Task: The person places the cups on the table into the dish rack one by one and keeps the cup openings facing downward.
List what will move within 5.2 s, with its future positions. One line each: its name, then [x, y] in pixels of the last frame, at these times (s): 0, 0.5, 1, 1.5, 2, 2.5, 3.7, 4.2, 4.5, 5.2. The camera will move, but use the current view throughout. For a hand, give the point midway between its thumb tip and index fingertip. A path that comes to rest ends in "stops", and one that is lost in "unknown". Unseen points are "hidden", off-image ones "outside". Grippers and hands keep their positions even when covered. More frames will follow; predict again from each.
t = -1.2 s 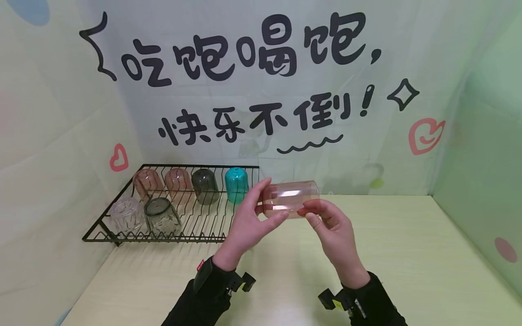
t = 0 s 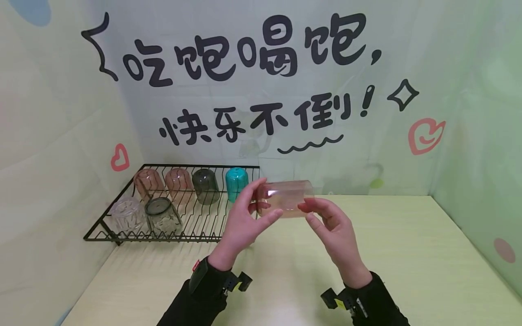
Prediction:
pink translucent cup: [285, 199] [279, 196] [271, 197] [262, 198] [254, 198] [244, 199] [220, 201] [212, 204] [207, 206] [201, 212]
left hand: [270, 193] [263, 190] [257, 190] [249, 191] [241, 191] [233, 193] [212, 194] [204, 195] [201, 197] [197, 202]

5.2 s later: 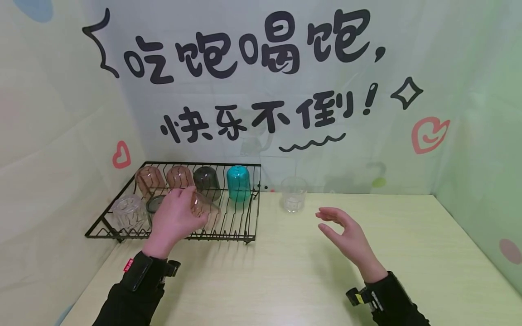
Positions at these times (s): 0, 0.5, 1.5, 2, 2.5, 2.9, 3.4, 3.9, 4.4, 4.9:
left hand: [198, 200] [200, 202] [200, 206] [200, 204] [201, 203] [200, 198] [208, 191] [221, 193] [236, 201] [252, 211]
right hand: [314, 217] [313, 215] [303, 200] [299, 198] [297, 198] [296, 198] [294, 196] [290, 196] [291, 195] [287, 197]

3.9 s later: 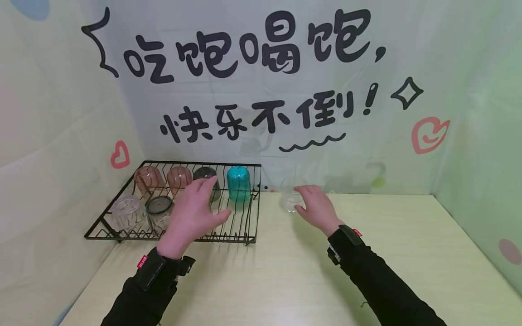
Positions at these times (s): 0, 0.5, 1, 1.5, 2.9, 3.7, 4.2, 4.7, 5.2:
clear glass cup: [292, 196] [292, 196] [292, 196] [293, 195] [300, 200] [301, 207] [304, 205] [307, 201] [309, 198]
left hand: [221, 193] [237, 201] [252, 210] [261, 217] [270, 217] [271, 215] [271, 211] [273, 208] [275, 204]
right hand: [291, 196] [291, 195] [287, 197] [288, 197] [297, 205] [302, 207] [307, 205] [312, 203] [317, 201]

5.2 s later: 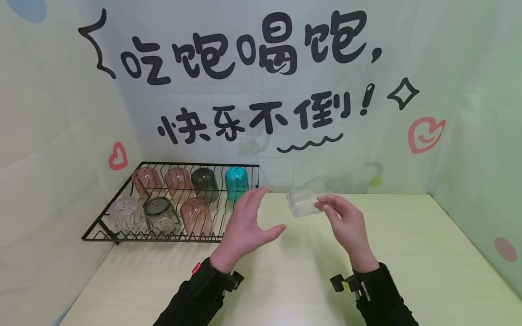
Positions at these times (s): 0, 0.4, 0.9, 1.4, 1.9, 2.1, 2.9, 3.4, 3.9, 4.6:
clear glass cup: [307, 198] [307, 198] [303, 198] [296, 201] [295, 200] [295, 201] [293, 203] [283, 202] [273, 202] [259, 202]
left hand: [273, 205] [272, 201] [277, 198] [282, 197] [281, 197] [280, 198] [278, 199] [269, 198] [261, 197] [251, 195]
right hand: [315, 201] [315, 202] [314, 203] [309, 207] [308, 207] [308, 207] [306, 208] [307, 213] [308, 215] [311, 222]

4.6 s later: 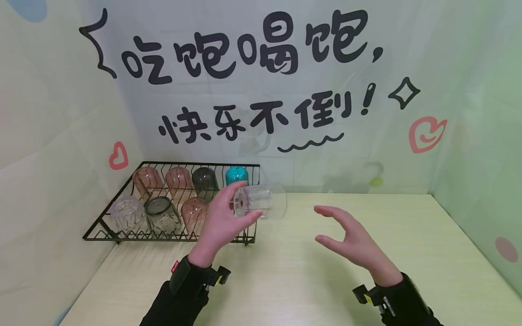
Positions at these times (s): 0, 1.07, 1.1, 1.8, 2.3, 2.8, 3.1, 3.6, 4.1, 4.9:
clear glass cup: [260, 201] [237, 198] [237, 198] [237, 206] [236, 211] [236, 214] stops
left hand: [252, 195] [231, 190] [231, 190] [232, 198] [234, 202] [235, 209] [236, 210] [237, 212] [238, 211] [238, 200]
right hand: [312, 221] [316, 230] [316, 231] unknown

